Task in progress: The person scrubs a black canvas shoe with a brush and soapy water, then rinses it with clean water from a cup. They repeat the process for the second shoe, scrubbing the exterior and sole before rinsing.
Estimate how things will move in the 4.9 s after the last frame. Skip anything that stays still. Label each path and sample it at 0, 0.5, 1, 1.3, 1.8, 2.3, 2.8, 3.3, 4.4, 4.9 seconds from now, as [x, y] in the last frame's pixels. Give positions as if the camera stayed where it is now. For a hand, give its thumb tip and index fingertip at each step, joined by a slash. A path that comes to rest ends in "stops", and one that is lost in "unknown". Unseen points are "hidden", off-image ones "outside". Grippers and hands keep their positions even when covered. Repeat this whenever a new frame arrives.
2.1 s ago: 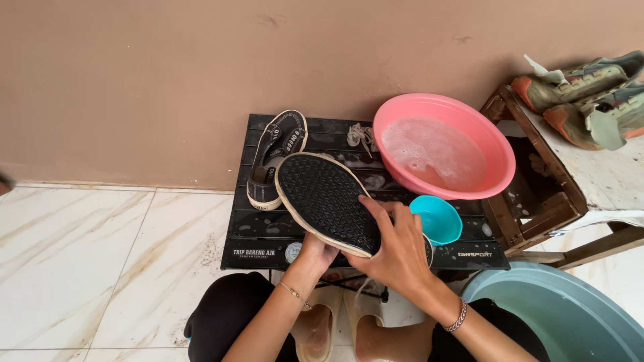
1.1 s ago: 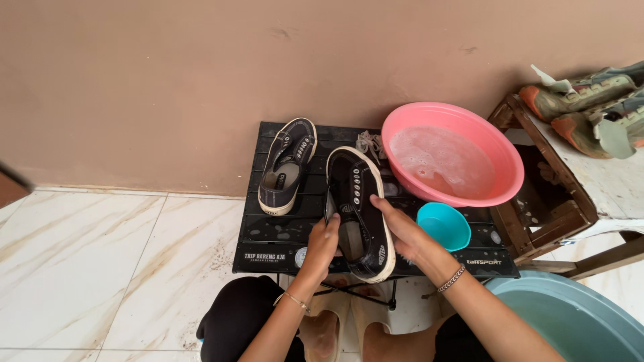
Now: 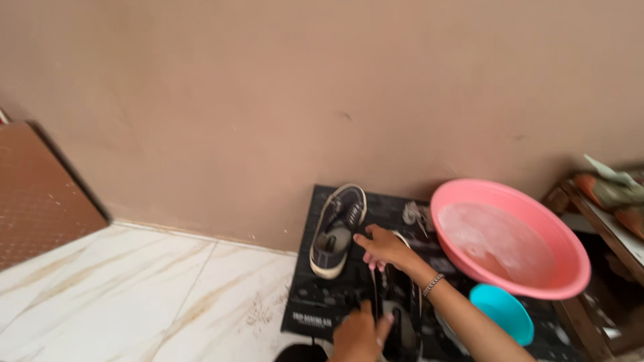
black canvas shoe: [399, 300] [399, 281] [381, 318] [346, 288] [342, 287] [346, 285] [347, 236] [362, 204] [354, 198] [354, 198]
black canvas shoe: [337, 230] [338, 230] [378, 221] [431, 275] [414, 307] [416, 291] [416, 291] [416, 291] [412, 304] [409, 307]
left hand: [390, 314]/[369, 310] [383, 310]/[373, 310] [358, 304]/[356, 305] [334, 291]/[332, 296] [335, 296]/[329, 309] [322, 282]/[320, 269] [288, 289]/[282, 278] [304, 290]/[300, 275] [422, 319]/[407, 287] [408, 301]/[404, 279]
right hand: [356, 236]/[367, 230] [351, 237]/[362, 221] [408, 227]/[395, 217] [475, 283]/[452, 250] [449, 312]/[436, 287] [356, 319]/[376, 266] [364, 245]/[362, 240] [341, 198]/[372, 208] [433, 318]/[421, 285] [434, 282]/[428, 274]

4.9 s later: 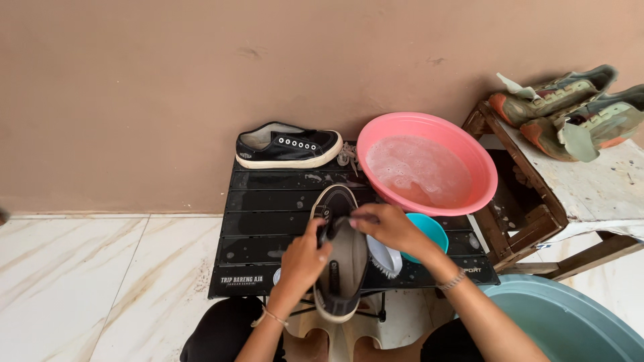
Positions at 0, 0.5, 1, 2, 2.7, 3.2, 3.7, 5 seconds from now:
black canvas shoe: [338, 251] [338, 253] [338, 254] [338, 254] [352, 219] [352, 219] [348, 227] [329, 246]
small turquoise plastic cup: [427, 236] [420, 237] [429, 244] [381, 215] outside outside [570, 356] [386, 185]
left hand: [331, 248]/[329, 226] [329, 247]/[336, 220] [335, 227]/[333, 221] [347, 241]/[337, 217] unknown
right hand: [354, 224]/[350, 216] [438, 244]/[437, 236] [451, 238]/[444, 230] [396, 247]/[409, 196] outside outside outside/[583, 359] [405, 183]/[405, 178]

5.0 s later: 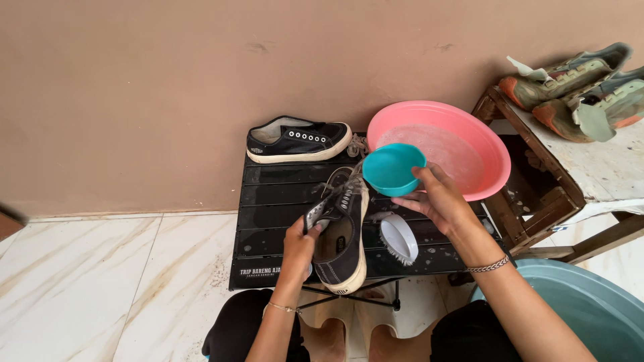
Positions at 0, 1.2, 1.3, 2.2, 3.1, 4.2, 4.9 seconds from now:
black canvas shoe: [340, 229] [340, 222] [339, 218] [320, 235] [329, 219] [338, 216] [393, 211]
small turquoise plastic cup: [393, 169] [399, 192] [396, 192] [353, 194] [376, 174] [394, 172] [567, 349]
left hand: [320, 224]/[318, 213] [351, 259]/[353, 258] [353, 244]/[348, 251] [314, 230]/[304, 225] [306, 227]/[296, 231] [345, 235]/[317, 220] [358, 241]/[341, 217]
right hand: [412, 167]/[412, 163] [421, 188]/[416, 189] [419, 189]/[412, 183] [371, 183]/[373, 177] [394, 169]/[400, 166] [396, 192]/[423, 151] [548, 355]/[590, 345]

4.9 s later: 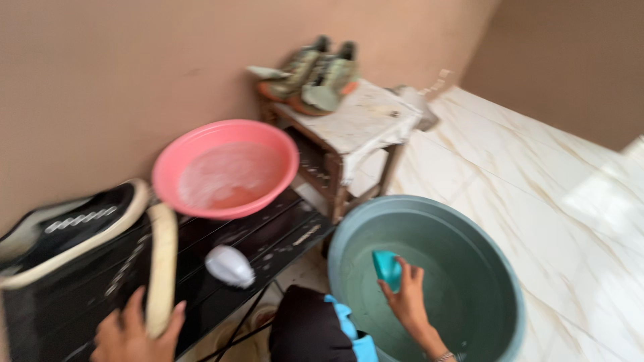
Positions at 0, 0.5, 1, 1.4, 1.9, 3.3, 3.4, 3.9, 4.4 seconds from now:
black canvas shoe: [149, 271] [148, 281] [147, 291] [146, 299] [153, 316] [157, 310] [160, 308] [129, 318] [135, 317]
small turquoise plastic cup: [386, 269] [379, 311] [374, 255] [253, 226] [165, 249] [164, 245] [163, 243] [161, 234] [150, 231]
right hand: [379, 282]/[396, 257] [383, 310]/[392, 298] [395, 257]/[387, 251] [274, 228]/[275, 221] [176, 241]/[183, 235] [173, 232]/[177, 225] [172, 231]/[175, 224] [174, 225]/[178, 218] [162, 221]/[171, 216]

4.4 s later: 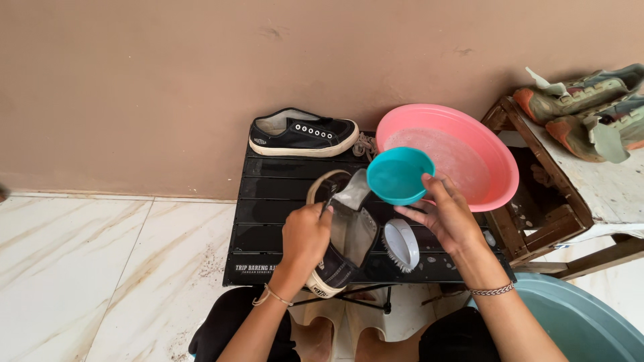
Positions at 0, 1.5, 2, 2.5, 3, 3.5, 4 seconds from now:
black canvas shoe: [340, 231] [345, 225] [321, 210] [339, 211] [342, 216] [328, 205] [323, 205]
small turquoise plastic cup: [401, 175] [374, 178] [403, 172] [387, 176] [382, 177] [364, 203] [368, 217]
left hand: [327, 211]/[327, 210] [318, 217]/[320, 212] [323, 207]/[328, 189] [371, 228]/[362, 212] [341, 226]/[319, 216] [323, 203]/[313, 202] [309, 205]/[298, 206]
right hand: [424, 175]/[418, 172] [396, 176]/[396, 165] [431, 174]/[422, 173] [407, 175]/[413, 164] [396, 177]/[408, 164] [382, 204]/[389, 183] [381, 220]/[391, 194]

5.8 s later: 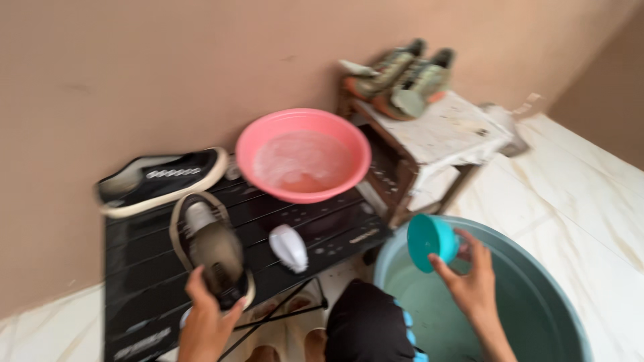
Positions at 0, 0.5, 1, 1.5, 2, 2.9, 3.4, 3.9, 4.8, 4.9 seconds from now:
black canvas shoe: [211, 249] [215, 251] [218, 253] [222, 256] [192, 265] [201, 261] [190, 252] [197, 254] [203, 260] [201, 259]
small turquoise plastic cup: [432, 242] [436, 327] [441, 299] [335, 231] [216, 252] [323, 230] [317, 225] [338, 220] [330, 222] [330, 222]
right hand: [432, 261]/[456, 232] [430, 345]/[444, 317] [459, 309]/[454, 303] [357, 235]/[352, 223] [241, 239]/[237, 225] [341, 219]/[340, 216] [329, 223]/[333, 213] [356, 221]/[354, 211] [268, 252]/[273, 233] [274, 242]/[276, 226]

